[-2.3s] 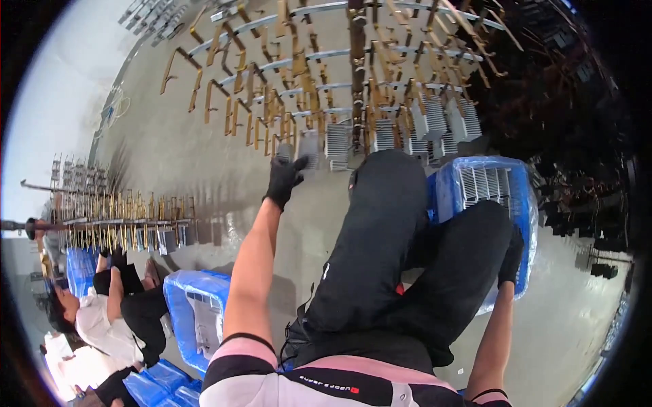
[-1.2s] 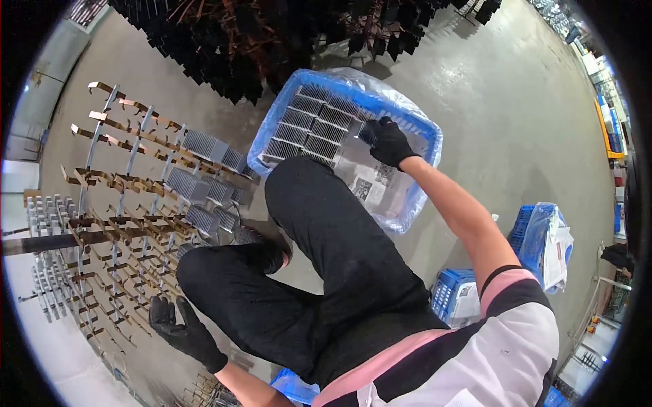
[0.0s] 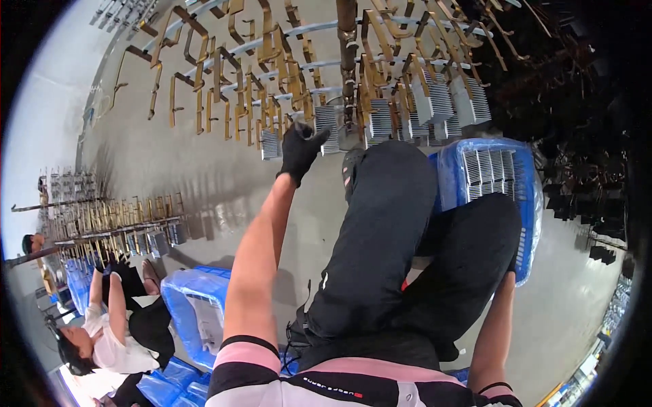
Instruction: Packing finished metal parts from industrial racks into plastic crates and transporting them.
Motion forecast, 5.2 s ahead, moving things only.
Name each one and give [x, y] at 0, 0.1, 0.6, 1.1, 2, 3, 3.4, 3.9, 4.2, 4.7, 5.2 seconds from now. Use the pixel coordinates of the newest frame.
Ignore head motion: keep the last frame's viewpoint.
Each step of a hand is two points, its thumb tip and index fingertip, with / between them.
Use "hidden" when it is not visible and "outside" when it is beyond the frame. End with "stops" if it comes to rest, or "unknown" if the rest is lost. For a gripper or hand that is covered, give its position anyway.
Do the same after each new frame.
silver finned heat sink: [327, 128] [328, 127] [330, 125] [380, 134] [476, 207] hidden hidden hidden hidden hidden hidden
silver finned heat sink: [270, 143] [270, 143] [270, 143] hidden hidden [269, 141] [282, 144] [265, 183] [376, 147] [503, 191] [468, 211]
left hand: [327, 133]/[311, 134] [331, 130]/[314, 129] [326, 135]/[311, 131] [352, 163]/[327, 137] [243, 155]/[242, 154] [283, 151]/[262, 154] [284, 153]/[260, 153] [273, 196]/[260, 179] [372, 180]/[333, 115] [301, 83]/[299, 72] [316, 133]/[308, 132]
right hand: [511, 241]/[504, 234] [509, 243]/[502, 237] [509, 229]/[507, 219] [432, 217]/[461, 164] [469, 202]/[474, 190] [487, 265]/[482, 254] [494, 262]/[493, 250] [517, 247]/[530, 234] [412, 241]/[467, 174] [494, 213]/[518, 200] [463, 222]/[472, 213]

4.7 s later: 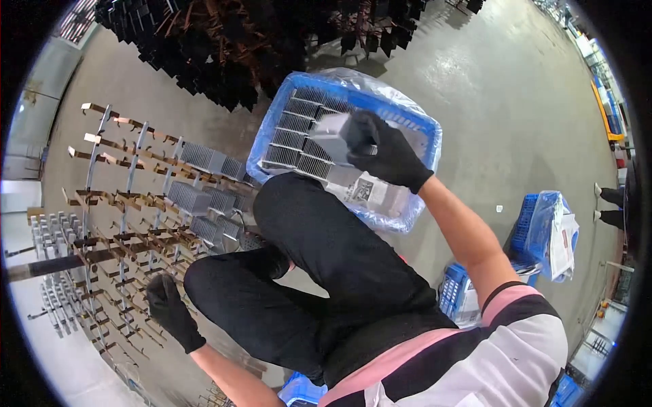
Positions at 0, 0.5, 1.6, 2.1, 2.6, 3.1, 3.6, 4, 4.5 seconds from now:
silver finned heat sink: [336, 137] [341, 167] [353, 165] stops
silver finned heat sink: [206, 229] [206, 229] [216, 234] [189, 284] [336, 156] hidden hidden hidden hidden
silver finned heat sink: [206, 300] [206, 300] [206, 300] [206, 300] [206, 300] [206, 300] [213, 292] [217, 289] [220, 293]
left hand: [170, 281]/[163, 274] [223, 266]/[220, 271] [232, 235]/[211, 245] [221, 291]/[201, 294] [183, 295]/[168, 293] [230, 317]/[227, 320] [235, 274]/[225, 290] [240, 268]/[230, 287] [240, 287]/[235, 288]
right hand: [354, 159]/[354, 122] [365, 170]/[361, 156] [380, 156]/[376, 145] [286, 261]/[274, 206] [348, 176]/[350, 141] [352, 181]/[350, 175] [406, 175]/[401, 167] [406, 176]/[401, 164] [405, 166]/[403, 150]

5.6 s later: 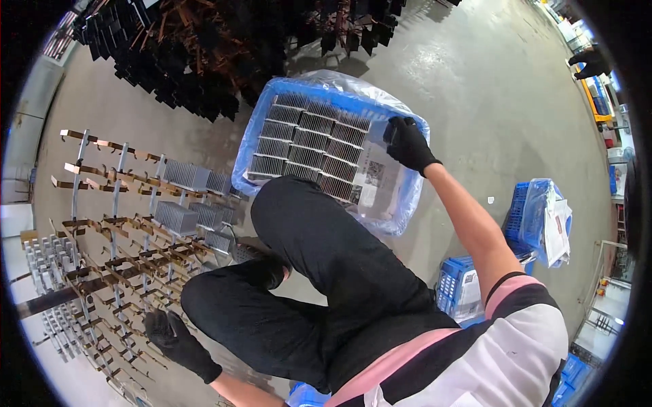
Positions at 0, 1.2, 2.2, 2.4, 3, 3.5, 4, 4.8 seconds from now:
silver finned heat sink: hidden [226, 264] [204, 330] [225, 293] [374, 145] [375, 149] hidden hidden
left hand: [174, 317]/[155, 313] [241, 261]/[230, 277] [224, 332]/[202, 335] [254, 307]/[214, 316] [194, 312]/[166, 315] [179, 293]/[170, 296] [199, 197]/[181, 208] [233, 177]/[205, 204]
right hand: [390, 139]/[391, 119] [425, 119]/[415, 115] [311, 293]/[276, 247] [272, 321]/[247, 255] [381, 157]/[375, 133] [380, 149]/[373, 134] [354, 125]/[341, 110] [368, 108]/[355, 83]

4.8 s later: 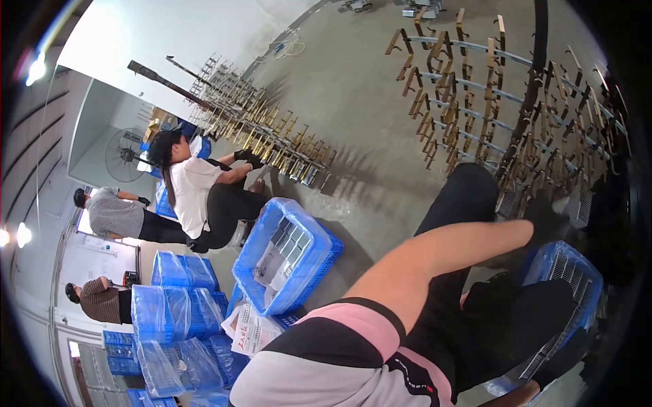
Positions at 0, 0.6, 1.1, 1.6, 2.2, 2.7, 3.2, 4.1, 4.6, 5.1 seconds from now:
silver finned heat sink: hidden [589, 298] [526, 342] [523, 344] hidden hidden hidden hidden hidden hidden
silver finned heat sink: [581, 207] [581, 207] [581, 207] [581, 207] [581, 207] [569, 176] [572, 188] [591, 313] [546, 325] [522, 330]
left hand: [561, 222]/[542, 189] [561, 303]/[567, 290] [525, 217]/[533, 200] [514, 208]/[517, 195] [529, 166]/[529, 173] [556, 182]/[544, 177] [556, 186]/[544, 167] [564, 267]/[580, 255] [532, 211]/[537, 200] [524, 215]/[528, 204]
right hand: [566, 341]/[584, 332] [566, 325]/[578, 314] [515, 347]/[531, 350] [516, 342]/[528, 345] [542, 319]/[555, 320] [531, 240]/[547, 231] [534, 240]/[552, 230] [564, 303]/[576, 319] [519, 324]/[538, 327] [497, 324]/[513, 325]

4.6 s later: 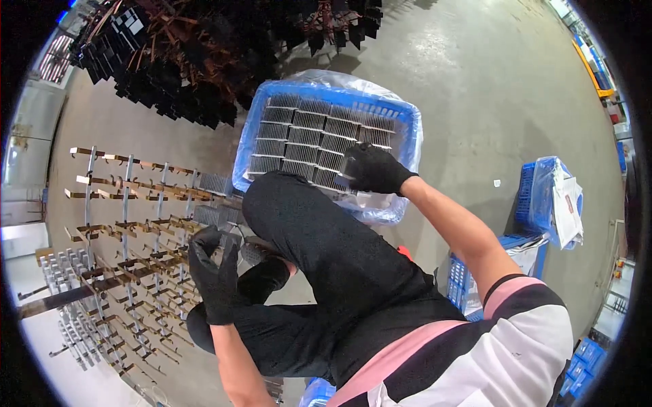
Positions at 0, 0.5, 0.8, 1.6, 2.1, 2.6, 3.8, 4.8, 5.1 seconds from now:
silver finned heat sink: [375, 141] [375, 141] [375, 141] [371, 152] [365, 152] [362, 145] [368, 145] [220, 219] [201, 321]
silver finned heat sink: [348, 170] [360, 186] [361, 182] [363, 188] [363, 188] [363, 188] [363, 188] hidden hidden
left hand: [228, 240]/[214, 234] [235, 246]/[223, 241] [235, 250]/[226, 244] [247, 251]/[237, 248] [243, 247]/[235, 244] [242, 248]/[233, 245] [248, 250]/[240, 247] [216, 268]/[200, 231] [266, 314]/[204, 276]
right hand: [354, 182]/[352, 151] [360, 199]/[356, 177] [361, 182]/[364, 161] [375, 148]/[389, 140] [372, 141]/[373, 136] [369, 147]/[385, 132] [372, 150]/[382, 130] [336, 166]/[335, 104] [296, 254]/[247, 221]

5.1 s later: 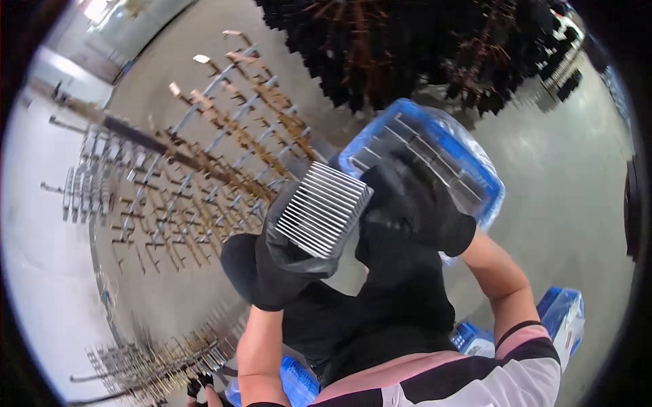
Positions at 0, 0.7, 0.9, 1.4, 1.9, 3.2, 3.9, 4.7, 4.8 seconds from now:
silver finned heat sink: [323, 210] [351, 243] [355, 268] [357, 282] [361, 293] [364, 308] [366, 309] [360, 304] [361, 302]
left hand: [337, 257]/[298, 202] [313, 279]/[287, 234] [317, 284]/[305, 242] [325, 298]/[323, 255] [330, 309]/[325, 258] [346, 318]/[328, 306] [341, 319]/[325, 306] [332, 326]/[315, 304] [334, 324]/[316, 300]
right hand: [384, 228]/[378, 177] [370, 260]/[359, 198] [371, 284]/[358, 231] [374, 297]/[353, 250] [376, 313]/[353, 270] [378, 324]/[354, 287] [382, 315]/[362, 282] [377, 316]/[350, 273] [377, 313]/[349, 268]

